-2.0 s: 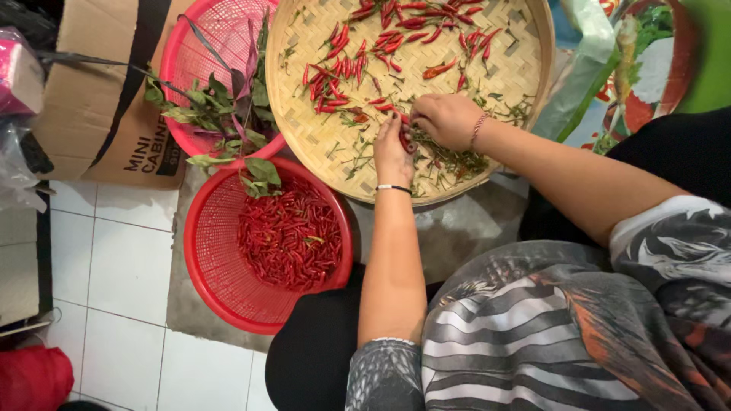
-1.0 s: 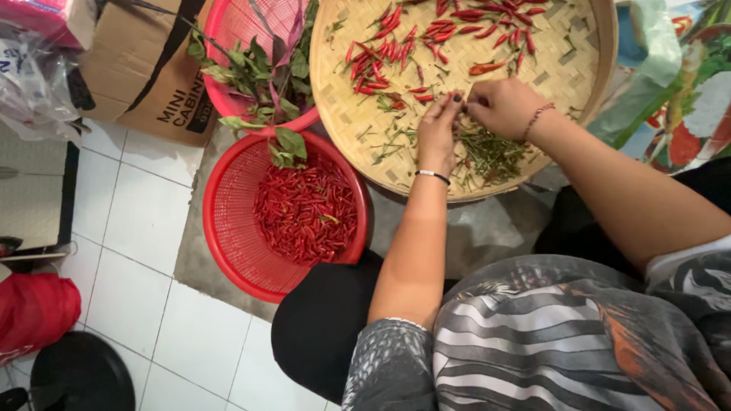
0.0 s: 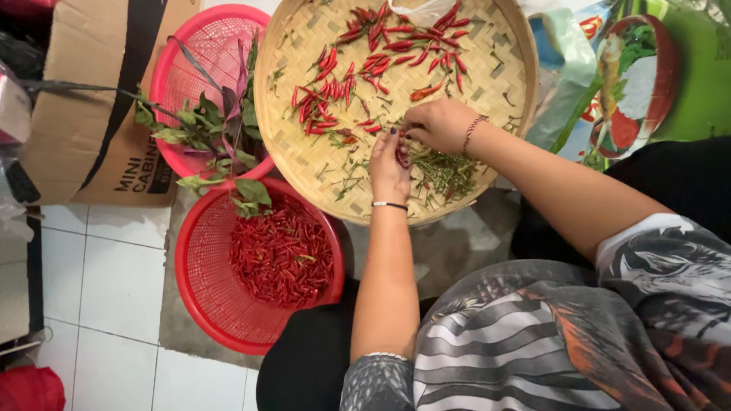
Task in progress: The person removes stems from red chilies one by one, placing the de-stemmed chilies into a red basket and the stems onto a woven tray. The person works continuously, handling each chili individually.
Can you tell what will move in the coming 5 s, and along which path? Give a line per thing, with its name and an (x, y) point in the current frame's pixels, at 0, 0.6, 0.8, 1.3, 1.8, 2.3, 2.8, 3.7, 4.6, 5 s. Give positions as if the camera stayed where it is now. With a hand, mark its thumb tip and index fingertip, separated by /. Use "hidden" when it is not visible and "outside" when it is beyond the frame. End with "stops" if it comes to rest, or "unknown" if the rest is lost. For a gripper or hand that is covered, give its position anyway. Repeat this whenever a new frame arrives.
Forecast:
handful of red chilies: (402, 153) (395, 154) (408, 154) (408, 145) (415, 150) (403, 150) (376, 151) (376, 146) (395, 160) (385, 157)
left hand: (395, 132)/(396, 131) (387, 135)/(389, 129) (402, 133)/(403, 124) (396, 126)/(404, 131) (410, 127)/(412, 123) (393, 131)/(393, 133) (360, 134)/(366, 139) (385, 129)/(386, 135) (394, 139)/(396, 132) (379, 143)/(385, 135)
right hand: (414, 135)/(410, 129) (468, 64)/(474, 60) (464, 66)/(468, 63) (432, 130)/(425, 134) (457, 84)/(456, 77) (419, 137)/(413, 132) (442, 105)/(438, 101) (419, 128)/(426, 123) (409, 134)/(408, 135) (455, 61)/(447, 51)

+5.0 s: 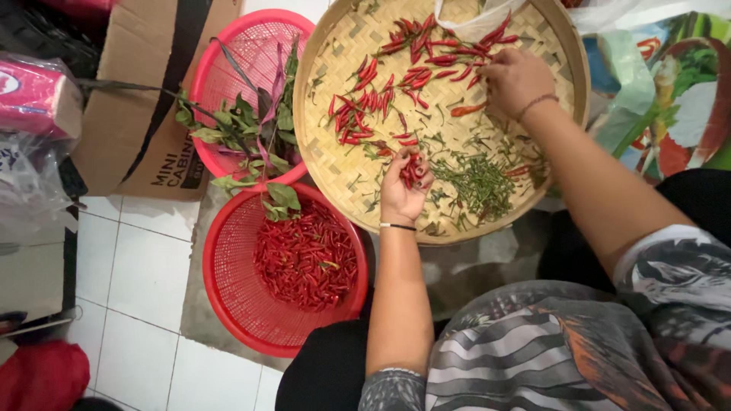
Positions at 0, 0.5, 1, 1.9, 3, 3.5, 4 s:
handful of red chilies: (411, 170) (422, 165) (320, 191) hidden hidden hidden hidden
small handful of red chilies: hidden hidden hidden hidden (413, 179) (434, 177) (432, 176)
left hand: (406, 156)/(412, 148) (412, 143)/(413, 140) (301, 177)/(306, 180) (409, 191)/(407, 190) (422, 167)/(422, 168) (428, 164)/(434, 156) (441, 171)/(445, 166)
right hand: (488, 80)/(481, 70) (428, 142)/(426, 137) (467, 67)/(463, 65) (415, 188)/(422, 185) (439, 169)/(433, 165) (494, 64)/(494, 60) (442, 160)/(439, 161)

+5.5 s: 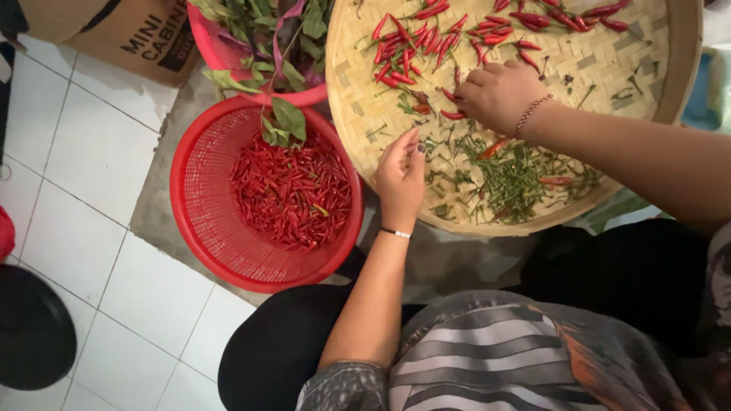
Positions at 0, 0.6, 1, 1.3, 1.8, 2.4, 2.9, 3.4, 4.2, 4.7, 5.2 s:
small handful of red chilies: hidden hidden (433, 161) (427, 172) (426, 175) (353, 168) hidden hidden hidden hidden hidden
small red chili: (452, 114) (452, 114) (453, 119) (431, 155) hidden hidden hidden hidden hidden hidden hidden
left hand: (420, 152)/(416, 129) (429, 157)/(430, 150) (422, 156)/(424, 141) (419, 150)/(424, 150) (422, 154)/(429, 145) (361, 155)/(360, 156) (353, 160)/(320, 142) (386, 152)/(360, 125) (402, 136)/(379, 107) (401, 119)/(394, 100) (430, 132)/(422, 112)
right hand: (465, 105)/(469, 94) (462, 146)/(473, 146) (466, 119)/(466, 111) (448, 159)/(444, 152) (470, 73)/(461, 63) (436, 124)/(441, 113) (431, 140)/(388, 120) (568, 121)/(527, 126) (434, 88)/(417, 77) (503, 81)/(488, 82) (481, 90)/(488, 91)

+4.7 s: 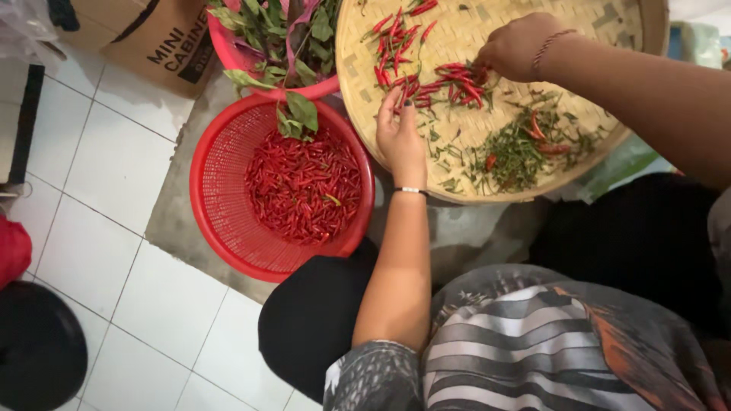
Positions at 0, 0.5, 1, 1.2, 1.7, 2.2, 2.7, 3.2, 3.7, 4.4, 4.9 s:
handful of red chilies: hidden hidden (430, 133) (430, 133) (426, 130) (435, 130) (427, 122) (435, 134) (466, 152) (441, 130) (433, 132)
left hand: (408, 103)/(400, 86) (434, 117)/(425, 100) (443, 125)/(444, 120) (443, 127)/(445, 123) (419, 115)/(421, 108) (426, 115)/(431, 118) (418, 111)/(423, 109) (435, 118)/(436, 113) (470, 143)/(474, 137) (456, 129)/(452, 116) (450, 129)/(449, 122)
right hand: (499, 64)/(484, 67) (480, 72)/(485, 74) (451, 141)/(457, 141) (454, 135)/(463, 138) (496, 40)/(494, 34) (444, 127)/(445, 121) (460, 130)/(462, 139) (465, 89)/(468, 81) (479, 124)/(480, 119) (457, 114)/(459, 116) (462, 110)/(453, 103)

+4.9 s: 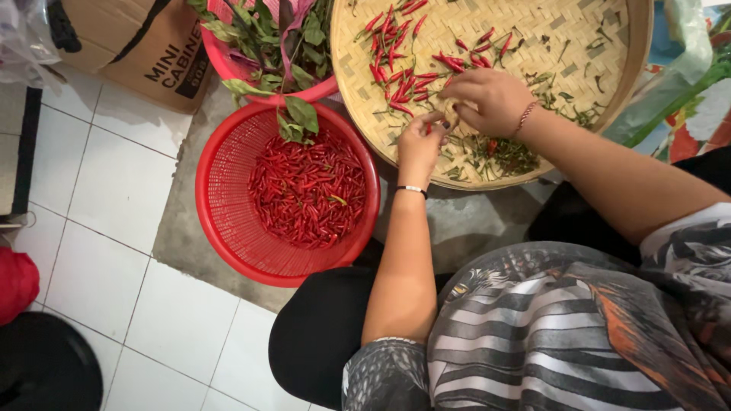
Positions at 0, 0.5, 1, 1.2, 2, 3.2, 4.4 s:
handful of red chilies: (428, 129) (453, 143) (412, 138) (414, 141) (420, 125) (399, 128) (404, 124)
left hand: (445, 125)/(443, 118) (451, 136)/(453, 136) (411, 120)/(413, 112) (414, 121)/(414, 110) (437, 115)/(439, 108) (409, 118)/(410, 111) (418, 110)/(415, 101)
right hand: (456, 105)/(446, 98) (473, 128)/(461, 125) (462, 107)/(454, 97) (453, 109)/(440, 106) (438, 96)/(438, 94) (437, 109)/(437, 112) (428, 110)/(430, 105)

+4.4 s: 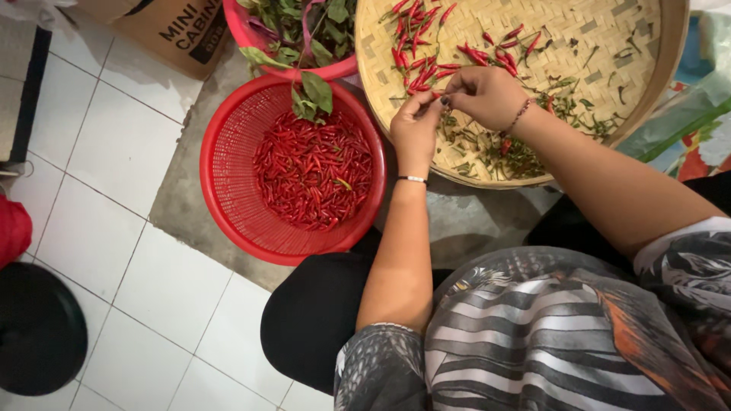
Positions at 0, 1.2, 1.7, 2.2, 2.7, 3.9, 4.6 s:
handful of red chilies: (423, 113) (420, 113) (398, 118) (416, 110) hidden hidden hidden
few red chilies: hidden hidden hidden hidden hidden (416, 107) (426, 121)
left hand: (439, 101)/(436, 92) (413, 98)/(417, 99) (390, 103)/(392, 94) (413, 96)/(412, 91) (363, 110)/(337, 98) (426, 104)/(421, 91) (425, 105)/(427, 96)
right hand: (451, 101)/(453, 96) (446, 109)/(440, 106) (425, 96)/(428, 88) (438, 93)/(439, 88) (444, 84)/(441, 76) (445, 83)/(447, 78) (471, 71)/(474, 64)

